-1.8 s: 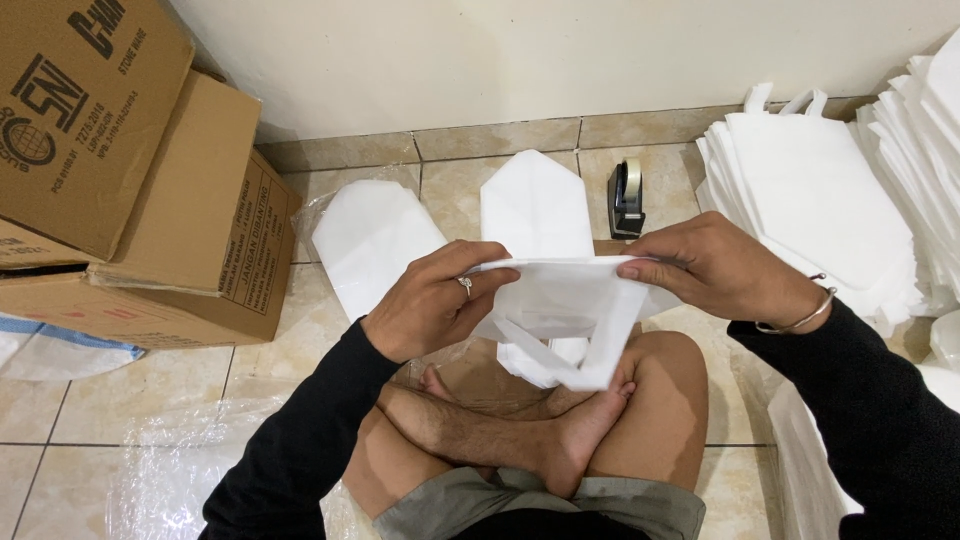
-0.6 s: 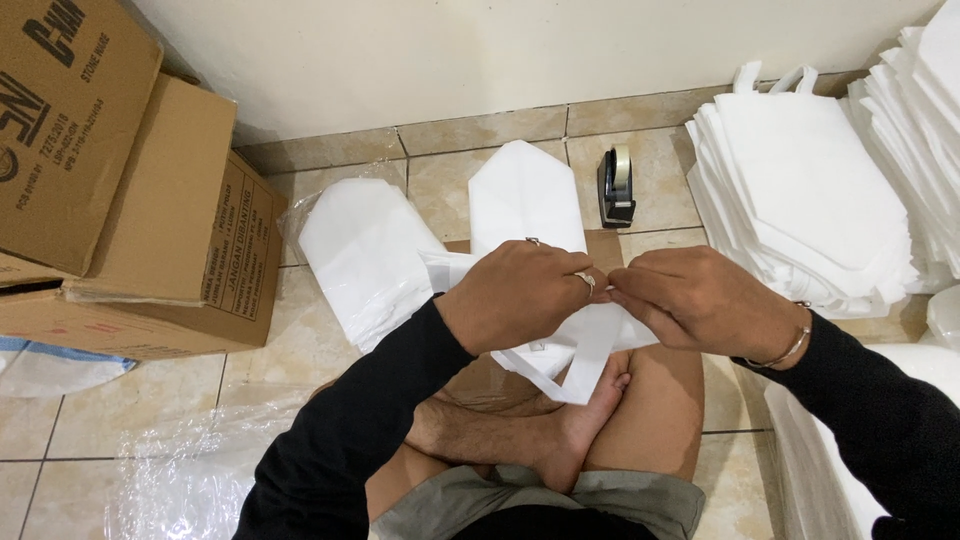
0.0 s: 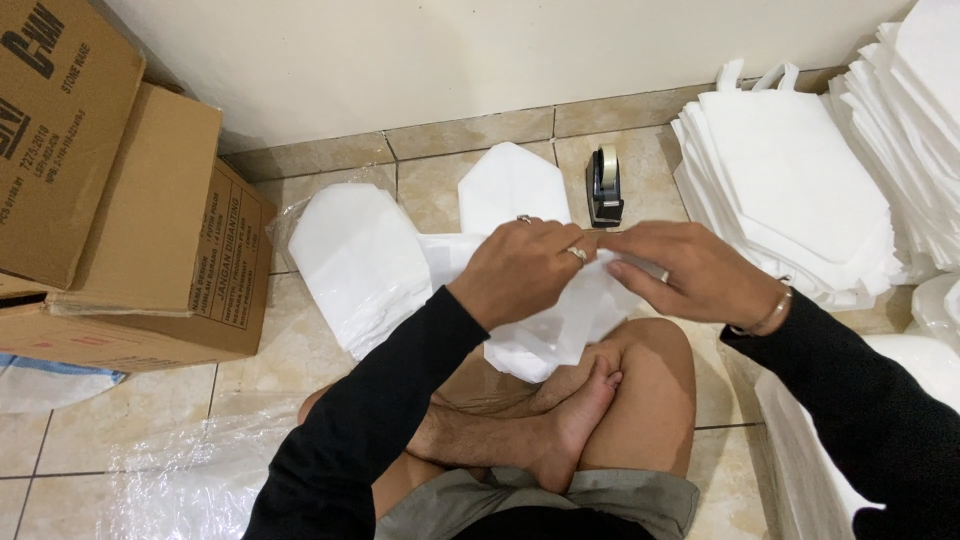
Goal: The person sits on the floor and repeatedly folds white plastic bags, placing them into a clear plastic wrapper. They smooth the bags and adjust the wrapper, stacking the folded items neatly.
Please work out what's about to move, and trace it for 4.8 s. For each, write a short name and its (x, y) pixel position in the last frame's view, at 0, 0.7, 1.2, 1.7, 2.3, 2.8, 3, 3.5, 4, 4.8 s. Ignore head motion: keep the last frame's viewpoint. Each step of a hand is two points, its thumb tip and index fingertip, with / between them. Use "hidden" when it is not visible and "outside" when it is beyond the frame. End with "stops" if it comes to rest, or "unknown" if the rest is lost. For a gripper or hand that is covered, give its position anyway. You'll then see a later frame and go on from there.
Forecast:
white tote bag: (562, 312) (530, 280) (529, 282) (535, 287) (537, 278) (517, 295) (514, 303) stops
left hand: (579, 251)/(568, 259) (540, 231)/(531, 238) (530, 247)/(523, 254) (505, 264)/(496, 261) (487, 247)/(484, 250) (502, 264)/(505, 253) (502, 274)/(502, 260) (490, 270)/(490, 280) (489, 274)/(501, 274) (478, 279)/(487, 265)
right hand: (607, 264)/(589, 246) (557, 231)/(548, 225) (552, 246)/(544, 243) (579, 246)/(570, 243) (593, 228)/(584, 225) (510, 257)/(514, 256) (510, 262)/(515, 261) (515, 268)/(522, 270) stops

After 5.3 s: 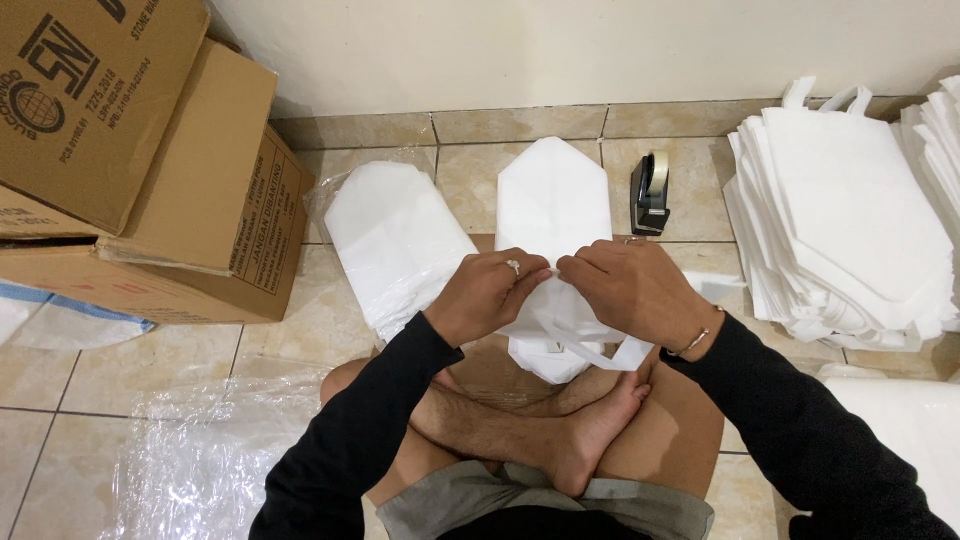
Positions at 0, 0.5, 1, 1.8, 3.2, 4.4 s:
white tote bag: (570, 315) (584, 281) (589, 276) (585, 294) (495, 396) (481, 380)
left hand: (543, 272)/(551, 265) (511, 268)/(509, 257) (529, 276)/(531, 262) (603, 374)/(599, 356) (429, 307)/(422, 305) (431, 302)/(428, 286)
right hand: (566, 270)/(563, 270) (650, 281)/(634, 235) (656, 259)/(630, 241) (640, 324)/(646, 316) (556, 450)/(559, 427) (539, 420)/(547, 392)

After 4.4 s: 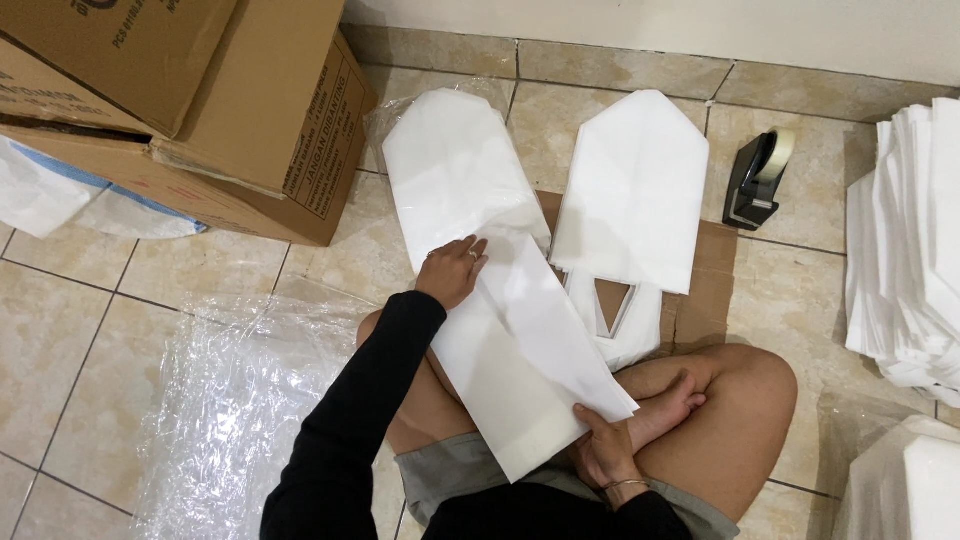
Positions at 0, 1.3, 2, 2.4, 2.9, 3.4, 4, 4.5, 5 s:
white tote bag: (522, 353) (555, 381) (540, 372) (531, 356) (524, 340) (527, 328) (515, 316) (520, 306) (514, 305)
left hand: (484, 261)/(483, 242) (475, 281)/(461, 245) (496, 272)/(455, 236) (499, 266)/(460, 235) (491, 290)/(464, 251) (504, 257)/(533, 237) (496, 262)/(499, 244) (420, 290)/(415, 296) (436, 315)/(412, 266)
right hand: (575, 407)/(588, 379) (622, 450)/(628, 431) (606, 437)/(611, 421) (590, 418)/(598, 396) (576, 398)/(588, 375) (569, 388)/(577, 365) (562, 380)/(573, 353) stops

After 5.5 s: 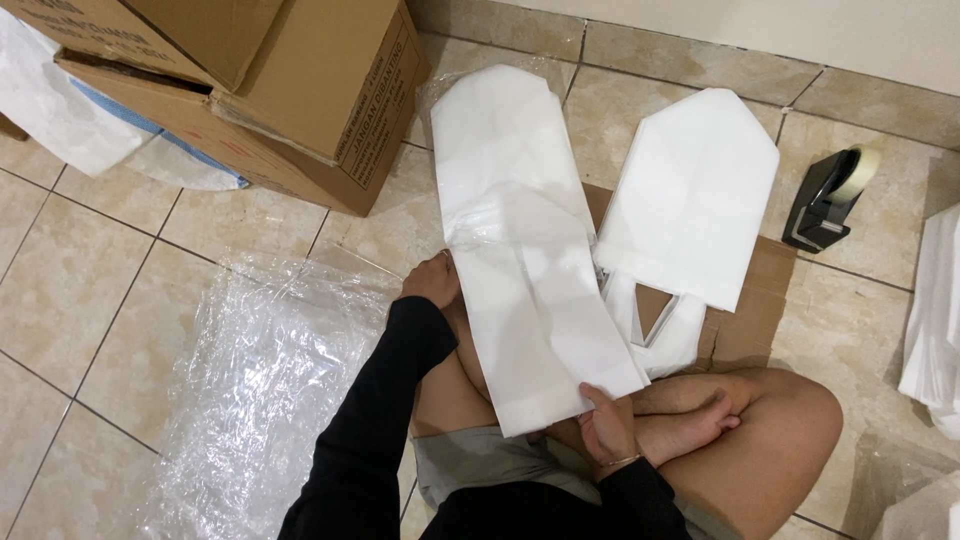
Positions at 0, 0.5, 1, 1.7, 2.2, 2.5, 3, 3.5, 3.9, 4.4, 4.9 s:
white tote bag: (542, 307) (540, 291) (527, 249) (513, 185) (507, 162) (512, 193) (510, 187) (510, 177) (512, 184) (513, 183) (509, 173)
left hand: (459, 258)/(452, 271) (464, 274)/(458, 280) (460, 296)/(457, 293) (467, 299)/(464, 298) (465, 293)/(467, 288) (473, 294)/(474, 292) (518, 263)/(507, 247) (474, 249)/(478, 227) (441, 261)/(482, 231) (441, 264)/(479, 230) (440, 248)/(472, 218)
right hand: (581, 384)/(586, 367) (576, 373)/(594, 350) (562, 325)/(571, 309) (537, 253)/(541, 244) (521, 225)/(511, 236) (536, 256)/(539, 243) (544, 258)/(548, 237) (544, 236)/(552, 220) (548, 242)/(554, 213) (552, 248)/(564, 230) (545, 227)/(548, 214)

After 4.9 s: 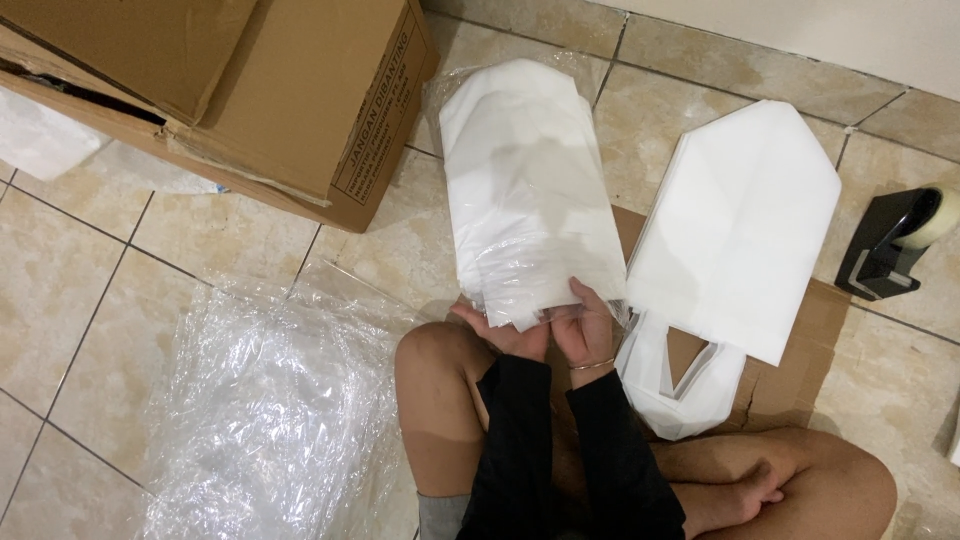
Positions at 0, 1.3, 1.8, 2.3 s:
white tote bag: (533, 213) (541, 206) (535, 174) (536, 184)
left hand: (451, 305)/(486, 261) (512, 292)/(486, 273) (509, 289)/(479, 273) (481, 333)/(459, 325)
right hand: (572, 278)/(574, 259) (564, 276)/(560, 266) (553, 231)/(553, 265) (566, 254)/(571, 276)

